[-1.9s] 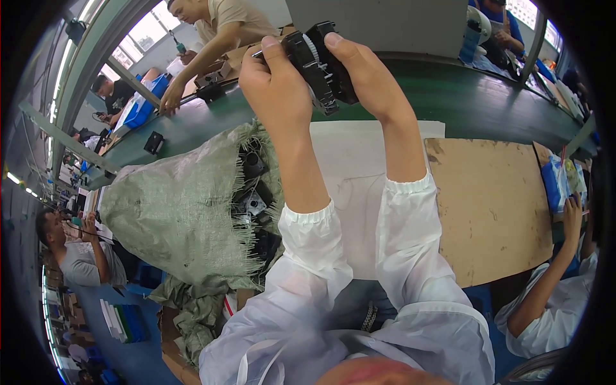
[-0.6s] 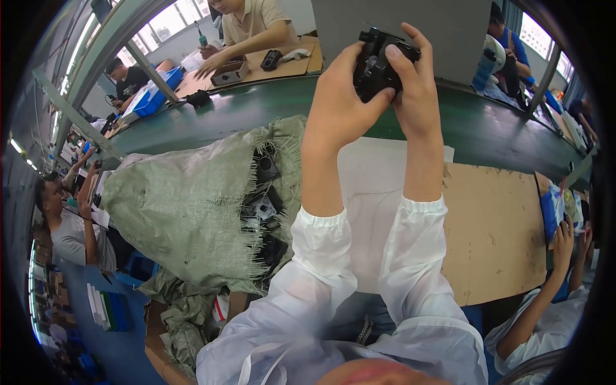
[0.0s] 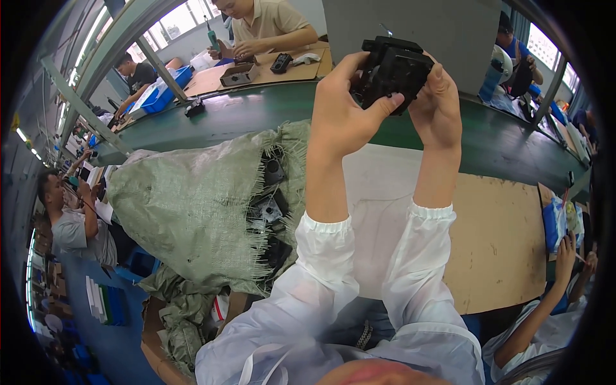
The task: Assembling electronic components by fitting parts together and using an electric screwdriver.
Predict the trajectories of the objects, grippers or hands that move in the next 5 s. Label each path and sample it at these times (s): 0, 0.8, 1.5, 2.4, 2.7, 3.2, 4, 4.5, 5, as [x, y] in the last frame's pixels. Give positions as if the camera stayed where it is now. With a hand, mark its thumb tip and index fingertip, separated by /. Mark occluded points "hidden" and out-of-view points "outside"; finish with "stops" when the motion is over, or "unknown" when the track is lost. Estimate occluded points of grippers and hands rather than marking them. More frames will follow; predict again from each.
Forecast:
black gearbox base with white gears: [385, 60] [375, 56] [400, 54] [370, 56] [369, 60] [366, 65] [366, 108] [388, 120] [279, 119]
black plastic gearbox cover: [398, 79] [388, 76] [418, 71] [372, 74] [370, 77] [367, 82] [369, 106] [390, 116] [278, 116]
left hand: [396, 101]/[378, 62] [392, 103]/[369, 60] [404, 99]/[375, 50] [376, 89]/[339, 43] [374, 92]/[337, 47] [372, 95]/[334, 49] [351, 106]/[345, 106] [336, 95]/[354, 93] [391, 127]/[393, 119]
right hand: [435, 68]/[409, 47] [425, 65]/[398, 45] [471, 78]/[443, 42] [386, 83]/[399, 51] [385, 77]/[387, 52] [406, 68]/[390, 54] [380, 97]/[384, 99] [394, 111]/[403, 113] [386, 72]/[384, 60]

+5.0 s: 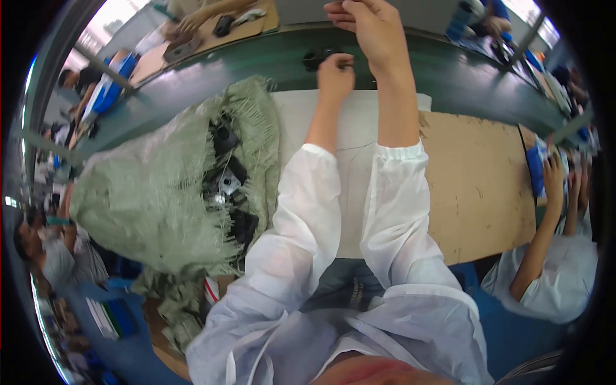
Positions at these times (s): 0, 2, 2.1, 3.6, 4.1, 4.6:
black gearbox base with white gears: hidden [225, 34] [216, 35] [212, 32] [220, 19] outside
black plastic gearbox cover: hidden outside outside [313, 28] [321, 26] [326, 24]
left hand: [350, 70]/[352, 62] [219, 31]/[224, 22] [216, 32]/[222, 21] [251, 7]/[267, 9] [265, 5]/[280, 11] [271, 3]/[283, 14]
right hand: [335, 10]/outside [376, 17]/outside [378, 18]/outside outside stops

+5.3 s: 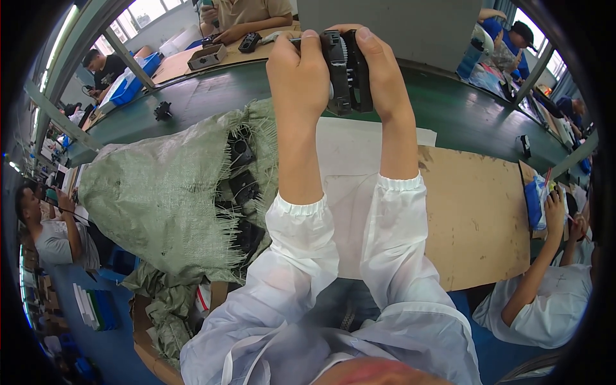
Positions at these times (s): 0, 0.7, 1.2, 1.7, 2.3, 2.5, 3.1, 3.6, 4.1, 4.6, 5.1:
black gearbox base with white gears: [336, 72] [205, 8] [129, 15] outside [318, 88] [313, 104] stops
black plastic gearbox cover: [359, 71] outside [171, 6] outside [318, 83] [313, 100] stops
black gearbox base with white gears: hidden hidden [420, 120] [420, 120] [420, 120] [420, 120] [420, 120] [420, 120] [397, 115] [382, 96] [324, 58]
black plastic gearbox cover: hidden hidden hidden hidden [246, 186] [246, 186] [244, 177] [252, 159] [252, 161] [302, 71] [384, 46]
left hand: [309, 35]/[313, 51] [364, 68]/[347, 37] [353, 74]/[339, 42] [360, 76]/[347, 46] [358, 91]/[351, 87] [355, 99]/[340, 99] [353, 93]/[346, 84] [394, 123]/[392, 117] [386, 116]/[384, 115] [369, 93]/[367, 87] [308, 42]/[298, 41]
right hand: [363, 32]/[332, 38] [385, 28]/[373, 16] [386, 27]/[366, 13] [391, 31]/[372, 17] [346, 55]/[354, 45] [256, 138]/[251, 125] [253, 175]/[251, 166] [257, 154]/[254, 149] [258, 157]/[254, 150] [307, 61]/[304, 44] [394, 40]/[391, 19]

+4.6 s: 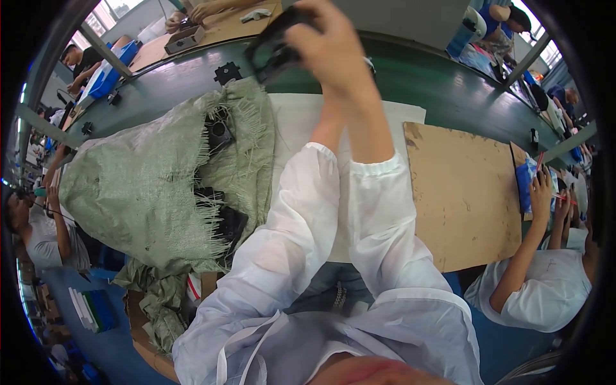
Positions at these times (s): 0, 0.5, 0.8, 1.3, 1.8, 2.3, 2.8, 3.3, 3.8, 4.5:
black gearbox base with white gears: [369, 67] [303, 28] [264, 36] [312, 40] [317, 39] [330, 39] [324, 30] [317, 21] [251, 54] [189, 101]
black plastic gearbox cover: [279, 46] [372, 17] [366, 32] [344, 44] [344, 45] [350, 42] [337, 39] [328, 33] [266, 54] [187, 98]
left hand: [353, 69]/[351, 63] [286, 15]/[276, 15] [222, 22]/[234, 8] [281, 2]/[292, 9] [288, 4]/[298, 9] [305, 6]/[309, 10] [345, 59]/[330, 35] [342, 55]/[325, 24] [333, 57]/[320, 53] [319, 69]/[293, 74]
right hand: [284, 34]/[281, 17] [382, 11]/outside [371, 12]/outside [354, 1]/outside [361, 2]/[334, 4] outside outside [347, 8]/outside [320, 23]/[331, 11] [185, 133]/[172, 120]

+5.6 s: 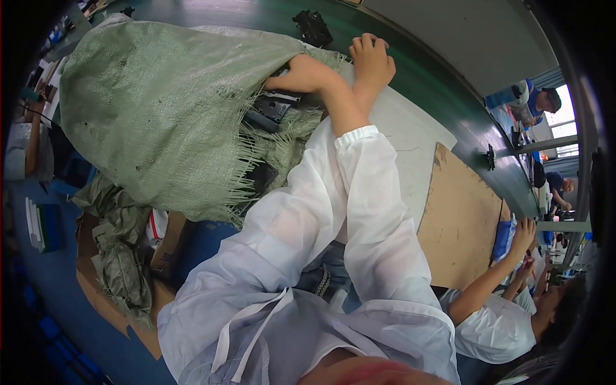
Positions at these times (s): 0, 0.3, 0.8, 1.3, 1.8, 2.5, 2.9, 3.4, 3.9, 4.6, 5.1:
black gearbox base with white gears: [489, 157] [489, 157] [489, 157] [489, 157] [489, 157] [489, 157] [494, 91] [540, 61] [543, 62] hidden hidden
black plastic gearbox cover: hidden hidden [295, 63] [304, 55] [304, 55] [370, 12] [450, 19] [502, 81] [477, 62] [498, 63] [494, 63]
left hand: [383, 56]/[386, 48] [385, 58]/[388, 53] [384, 58]/[388, 57] [383, 59]/[386, 59] [403, 77]/[402, 72] [425, 104]/[423, 100] [449, 67]/[446, 63] outside outside outside outside
right hand: [266, 86]/[272, 69] [273, 89]/[288, 74] [284, 84]/[296, 66] [304, 77]/[308, 54] [309, 67]/[314, 51] [381, 32]/[383, 27] [445, 32]/[458, 34] [512, 82]/[525, 56] [509, 66]/[498, 40] [526, 100]/[530, 74] [504, 93]/[521, 53]

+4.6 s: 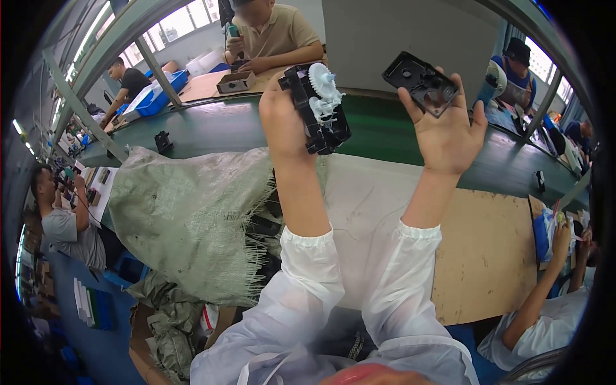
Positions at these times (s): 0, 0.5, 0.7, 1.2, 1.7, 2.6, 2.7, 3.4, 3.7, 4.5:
black gearbox base with white gears: [316, 108] [381, 105] [388, 111] [368, 110] [367, 108] [377, 105] [377, 105] [384, 104] [377, 103] [404, 82]
black plastic gearbox cover: [421, 84] [405, 94] [388, 106] [374, 108] [374, 107] [369, 107] [369, 107] [379, 109] [378, 109] [387, 89]
left hand: [290, 86]/[305, 73] [311, 67]/[323, 72] [317, 68]/[328, 73] [311, 67]/[321, 74] [313, 67]/[322, 74] [317, 71]/[324, 82] [318, 71]/[324, 81] [333, 76]/[336, 85] [334, 77]/[335, 88] [387, 108]/[365, 67]
right hand: [464, 98]/[455, 65] [428, 117]/[427, 57] [407, 121]/[406, 50] [387, 125]/[380, 53] [385, 123]/[381, 53] [372, 118]/[371, 59] [373, 118]/[372, 59] [381, 119]/[378, 64] [378, 118]/[377, 65] [389, 86]/[393, 56]

